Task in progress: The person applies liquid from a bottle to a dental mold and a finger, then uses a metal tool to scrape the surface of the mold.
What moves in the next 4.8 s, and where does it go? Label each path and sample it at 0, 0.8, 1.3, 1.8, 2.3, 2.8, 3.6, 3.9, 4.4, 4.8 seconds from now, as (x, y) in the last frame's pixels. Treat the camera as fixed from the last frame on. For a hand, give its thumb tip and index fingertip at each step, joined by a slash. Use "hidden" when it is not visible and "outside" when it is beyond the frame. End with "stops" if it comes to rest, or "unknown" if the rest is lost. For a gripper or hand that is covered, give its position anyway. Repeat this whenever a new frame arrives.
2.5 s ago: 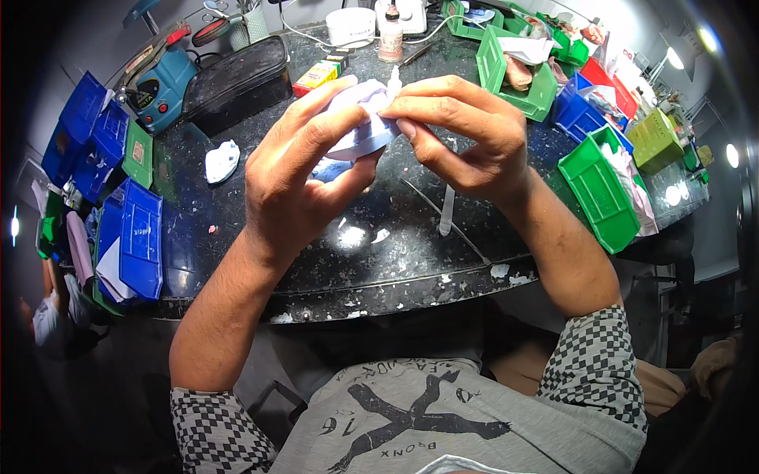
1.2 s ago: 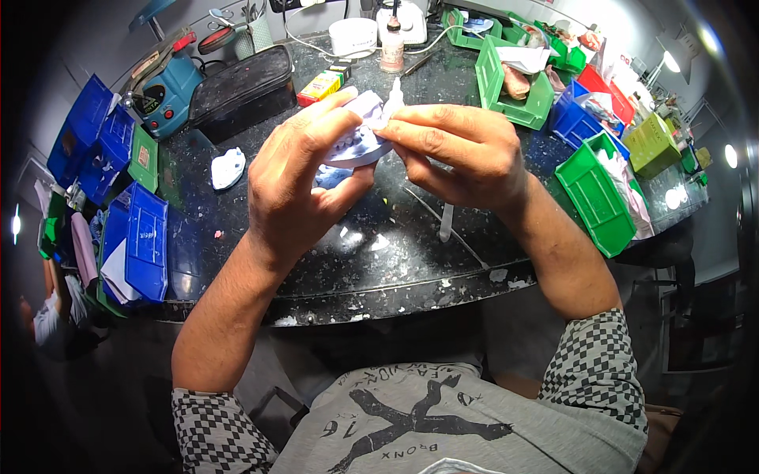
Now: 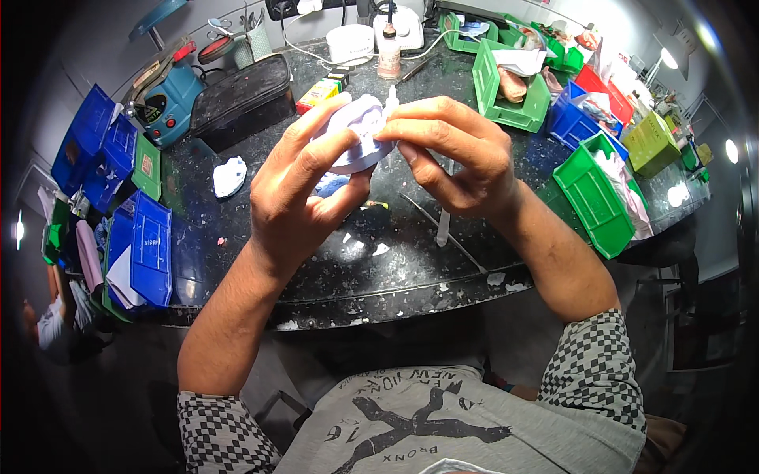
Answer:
left hand: (359, 169)/(357, 127) (361, 167)/(343, 116) (352, 164)/(356, 116) (353, 164)/(357, 115) (353, 162)/(357, 115) (351, 163)/(357, 115) (355, 163)/(359, 116) (354, 163)/(358, 117) (350, 159)/(351, 111) (355, 161)/(351, 114)
right hand: (402, 155)/(383, 130) (406, 154)/(384, 132) (407, 145)/(383, 129) (417, 144)/(394, 130) (411, 149)/(390, 136) (413, 145)/(389, 132) (423, 137)/(399, 125) (418, 144)/(389, 131) (412, 147)/(380, 120) (431, 136)/(399, 102)

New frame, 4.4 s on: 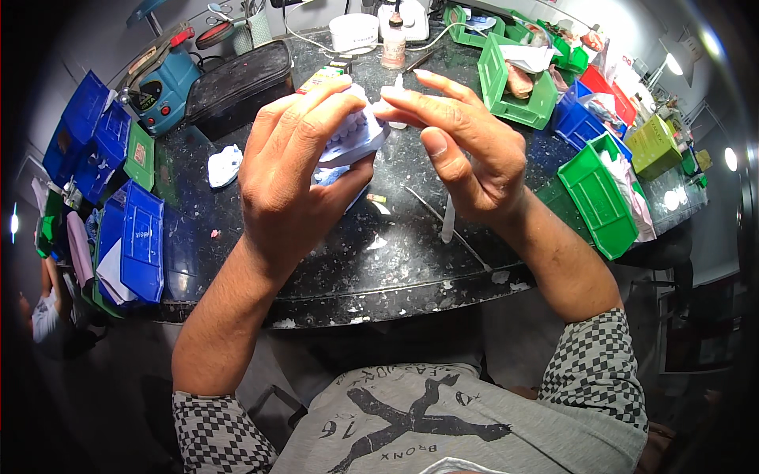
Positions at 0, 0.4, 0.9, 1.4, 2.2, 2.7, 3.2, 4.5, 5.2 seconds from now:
pale blue dental mold: (351, 128) (355, 126) (355, 119) (359, 120) (364, 122) (362, 122) (355, 121) (351, 121) (371, 130)
right hand: (423, 138)/(389, 108) (443, 127)/(410, 91) (428, 139)/(400, 94) (429, 143)/(401, 99) (433, 138)/(408, 89) (434, 143)/(412, 91) (433, 144)/(412, 92) (427, 127)/(396, 102) (403, 126)/(392, 84)

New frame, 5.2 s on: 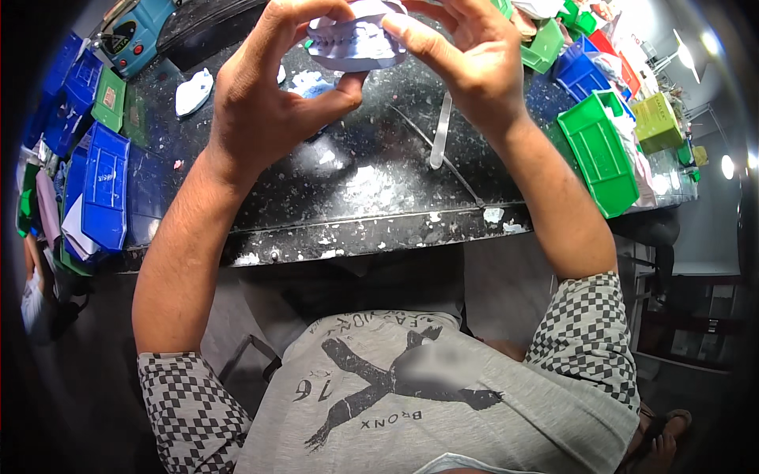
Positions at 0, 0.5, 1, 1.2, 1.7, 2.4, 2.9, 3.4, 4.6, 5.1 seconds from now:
pale blue dental mold: (356, 36) (364, 37) (365, 38) (363, 37) (364, 40) (336, 18) (347, 8) (354, 20) (357, 36) (355, 26)
left hand: (342, 69)/(335, 2) (345, 71)/(363, 23) (350, 71)/(362, 22) unknown
right hand: (393, 32)/outside (386, 34)/outside (388, 37)/outside (387, 37)/outside (388, 36)/outside (382, 55)/(380, 4) (354, 75)/outside (362, 81)/outside (383, 85)/outside (380, 78)/outside

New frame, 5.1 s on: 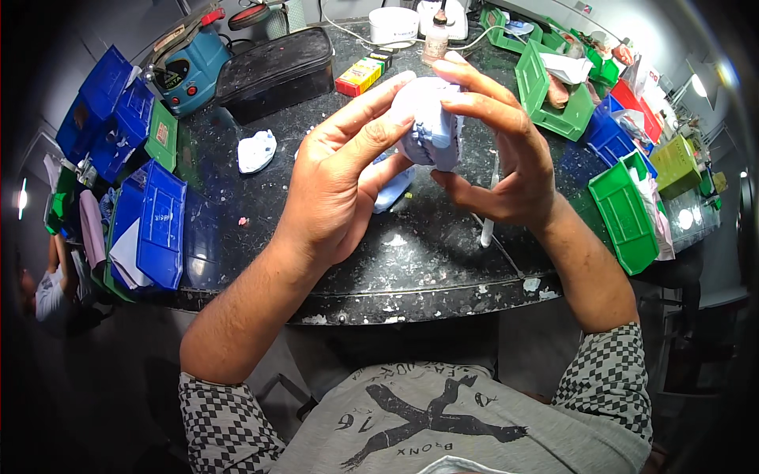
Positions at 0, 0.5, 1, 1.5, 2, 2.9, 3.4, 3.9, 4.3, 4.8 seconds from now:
pale blue dental mold: (427, 123) (430, 120) (431, 115) (410, 120) (391, 129) (409, 129) (423, 128) stops
left hand: (397, 114)/(407, 80) (389, 110)/(419, 87) (394, 107)/(412, 86) (445, 151)/(422, 92) (411, 155)/(383, 92) (416, 159)/(405, 83) (413, 164)/(408, 104) (409, 165)/(403, 103) (414, 166)/(409, 103) (419, 166)/(400, 83)
right hand: (444, 169)/(448, 95) (448, 168)/(446, 104) (449, 167)/(446, 102) (434, 169)/(423, 105) (438, 159)/(428, 120) (447, 154)/(438, 115) (452, 153)/(447, 115) (450, 155)/(447, 115) (450, 155)/(448, 116) (453, 149)/(457, 111)

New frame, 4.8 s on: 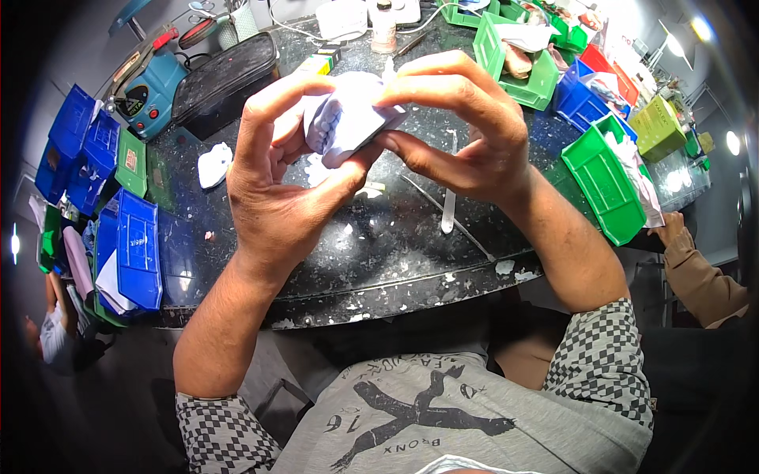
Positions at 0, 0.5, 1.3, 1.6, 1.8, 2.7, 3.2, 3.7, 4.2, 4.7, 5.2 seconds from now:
left hand: (358, 159)/(318, 78) (367, 154)/(323, 83) (355, 155)/(331, 89) (355, 152)/(317, 83) (355, 153)/(316, 83) (366, 147)/(322, 70) (365, 155)/(305, 80) (366, 161)/(305, 83) (371, 152)/(305, 63) (295, 127)/(279, 62) (287, 107)/(327, 86)
right hand: (389, 135)/(376, 95) (397, 219)/(473, 199) (381, 205)/(438, 196) (379, 199)/(434, 195) (377, 197)/(433, 193) (395, 194)/(448, 195) (400, 205)/(452, 204) (399, 211)/(461, 209) (364, 197)/(400, 140) (362, 167)/(392, 106) (379, 167)/(378, 112)

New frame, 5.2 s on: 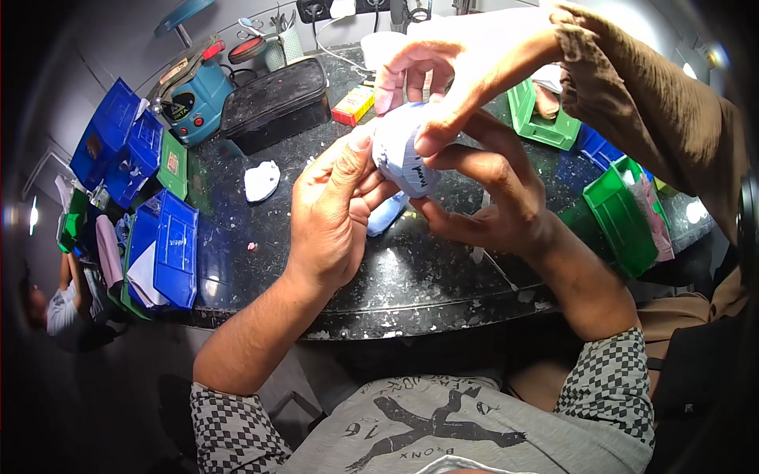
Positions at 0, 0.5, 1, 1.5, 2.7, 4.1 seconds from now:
pale blue dental mold: (408, 148) (413, 150) (419, 144) (428, 131) hidden hidden
left hand: (353, 139)/(385, 122) (367, 143)/(392, 124) (380, 145)/(387, 113) (381, 136)/(378, 111) (364, 161)/(389, 139) (394, 172)/(407, 139)
right hand: (426, 200)/(435, 154) (426, 200)/(443, 157) (431, 192)/(447, 150) (441, 176)/(461, 136) (428, 260)/(486, 255) (432, 248)/(483, 245)

